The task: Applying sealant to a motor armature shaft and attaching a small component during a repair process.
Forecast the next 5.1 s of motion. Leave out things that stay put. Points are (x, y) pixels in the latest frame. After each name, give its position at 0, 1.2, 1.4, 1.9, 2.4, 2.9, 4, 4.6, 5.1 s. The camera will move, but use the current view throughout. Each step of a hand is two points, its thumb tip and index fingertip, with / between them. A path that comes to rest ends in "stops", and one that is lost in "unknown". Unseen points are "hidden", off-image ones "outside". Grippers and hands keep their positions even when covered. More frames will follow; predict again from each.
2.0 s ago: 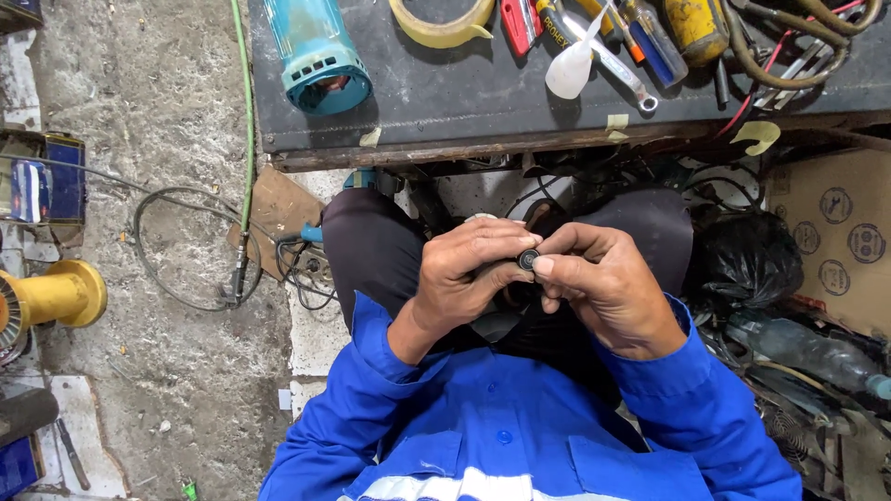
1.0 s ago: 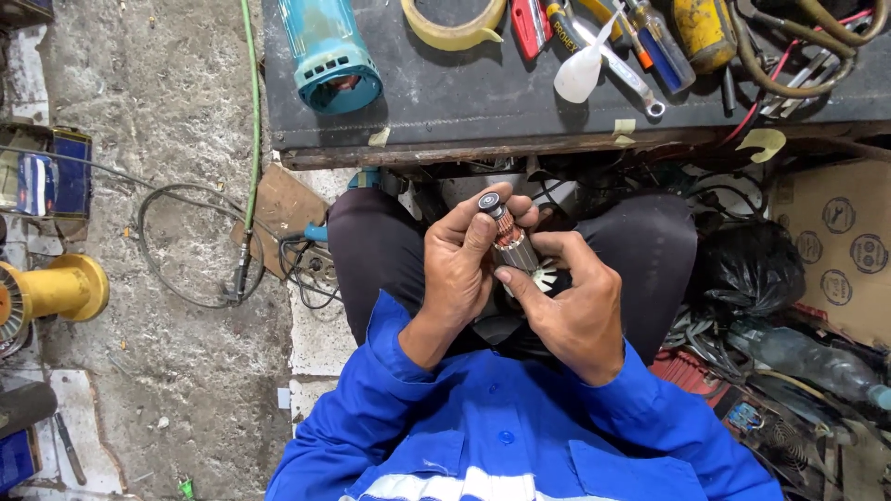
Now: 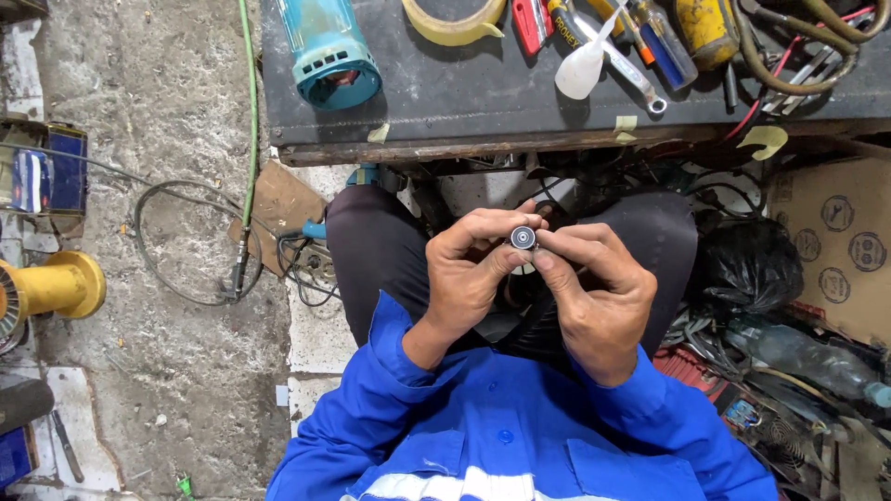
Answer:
motor armature with bearing and white fan: (522, 250) (525, 264) (522, 266) (521, 273) (513, 280) (499, 297) (499, 279) (506, 244) (509, 244)
left hand: (534, 251)/(525, 219) (535, 263)/(532, 230) (533, 270)/(531, 237) (526, 285)/(533, 253) (516, 296)/(526, 266) (507, 322)/(518, 304) (509, 279)/(520, 258) (500, 221)/(516, 192) (496, 235)/(502, 206)
right hand: (539, 248)/(543, 229) (546, 256)/(541, 253) (544, 258)/(543, 259) (537, 270)/(541, 272) (527, 281)/(537, 283) (522, 317)/(501, 301) (523, 272)/(506, 228) (484, 272)/(506, 248) (483, 269)/(510, 233)

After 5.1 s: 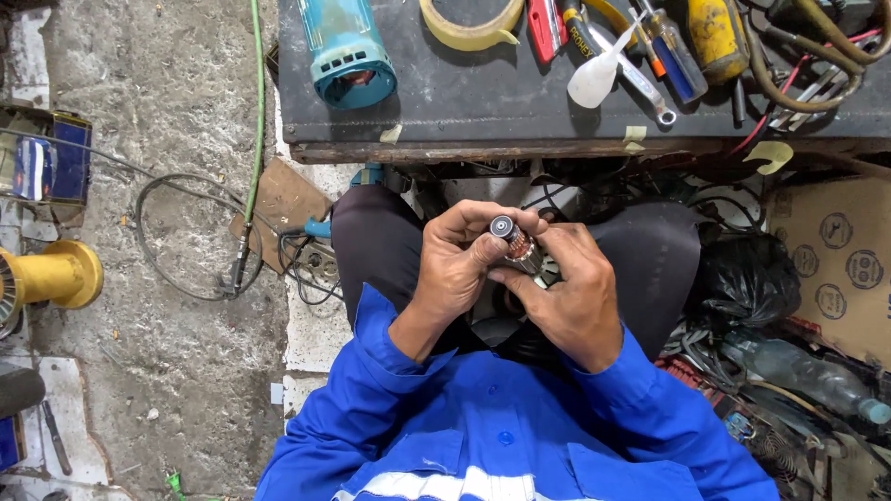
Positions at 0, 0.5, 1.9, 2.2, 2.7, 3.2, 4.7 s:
motor armature with bearing and white fan: (519, 248) (522, 251) (509, 286) (520, 287) (511, 295) (514, 255) (525, 250)
left hand: (508, 238)/(513, 210) (535, 261)/(527, 225) (523, 259)/(525, 236) (523, 252)/(532, 232) (522, 269)/(530, 248) (492, 217)/(510, 202) (535, 257)/(531, 222)
right hand: (491, 271)/(520, 237) (541, 253)/(543, 239) (539, 269)/(530, 256) (540, 245)/(537, 245) (542, 265)/(540, 265) (495, 288)/(544, 213) (557, 253)/(546, 241)

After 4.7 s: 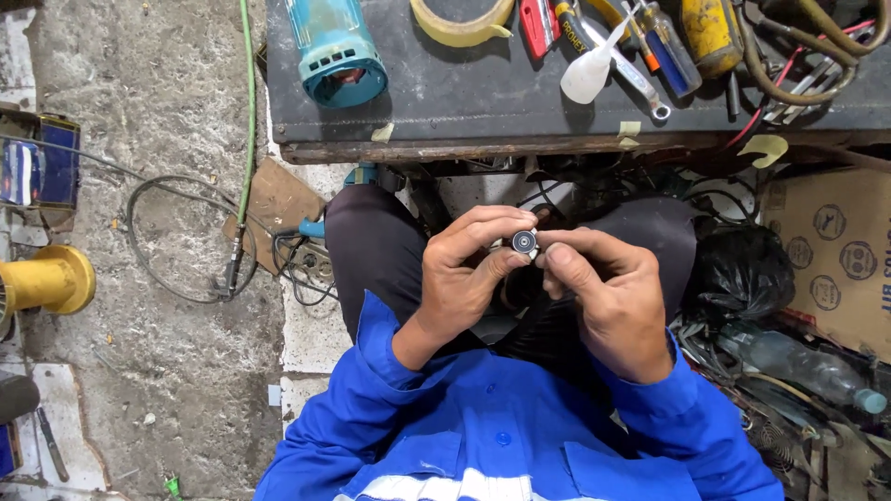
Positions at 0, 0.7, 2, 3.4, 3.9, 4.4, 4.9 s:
left hand: (532, 256)/(528, 220) (542, 275)/(546, 247) (530, 279)/(534, 252) (534, 279)/(538, 256) (531, 270)/(530, 239) stops
right hand: (554, 251)/(543, 239) (550, 272)/(542, 263) (540, 267)/(529, 267) (537, 274)/(533, 267) (538, 265)/(531, 251) (542, 269)/(537, 252) (543, 272)/(534, 259)

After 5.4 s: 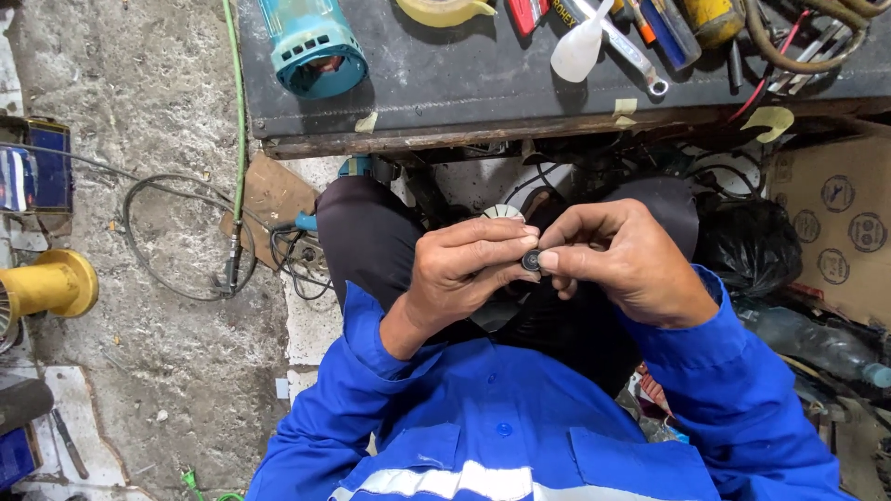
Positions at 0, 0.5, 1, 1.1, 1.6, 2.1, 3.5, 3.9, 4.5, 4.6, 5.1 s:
motor armature with bearing and white fan: (522, 255) (523, 252) (518, 240) (517, 235) (520, 242) (523, 246) (524, 250) (524, 250) (521, 256) (521, 255) (514, 247)
left hand: (536, 268)/(533, 243) (537, 266)/(532, 237) (531, 247)/(519, 211) (530, 240)/(513, 205) (540, 230)/(509, 194) (514, 210)/(506, 189) (539, 263)/(531, 226) (540, 269)/(532, 232) (541, 274)/(529, 236) (541, 273)/(528, 235) (534, 259)/(518, 232)
right hand: (545, 261)/(537, 250) (542, 262)/(536, 245) (533, 251)/(537, 202) (508, 268)/(519, 200) (505, 254)/(509, 217) (522, 250)/(507, 217) (541, 247)/(543, 235) (541, 250)/(541, 239) (549, 259)/(537, 242) (549, 260)/(538, 242) (502, 275)/(525, 235)

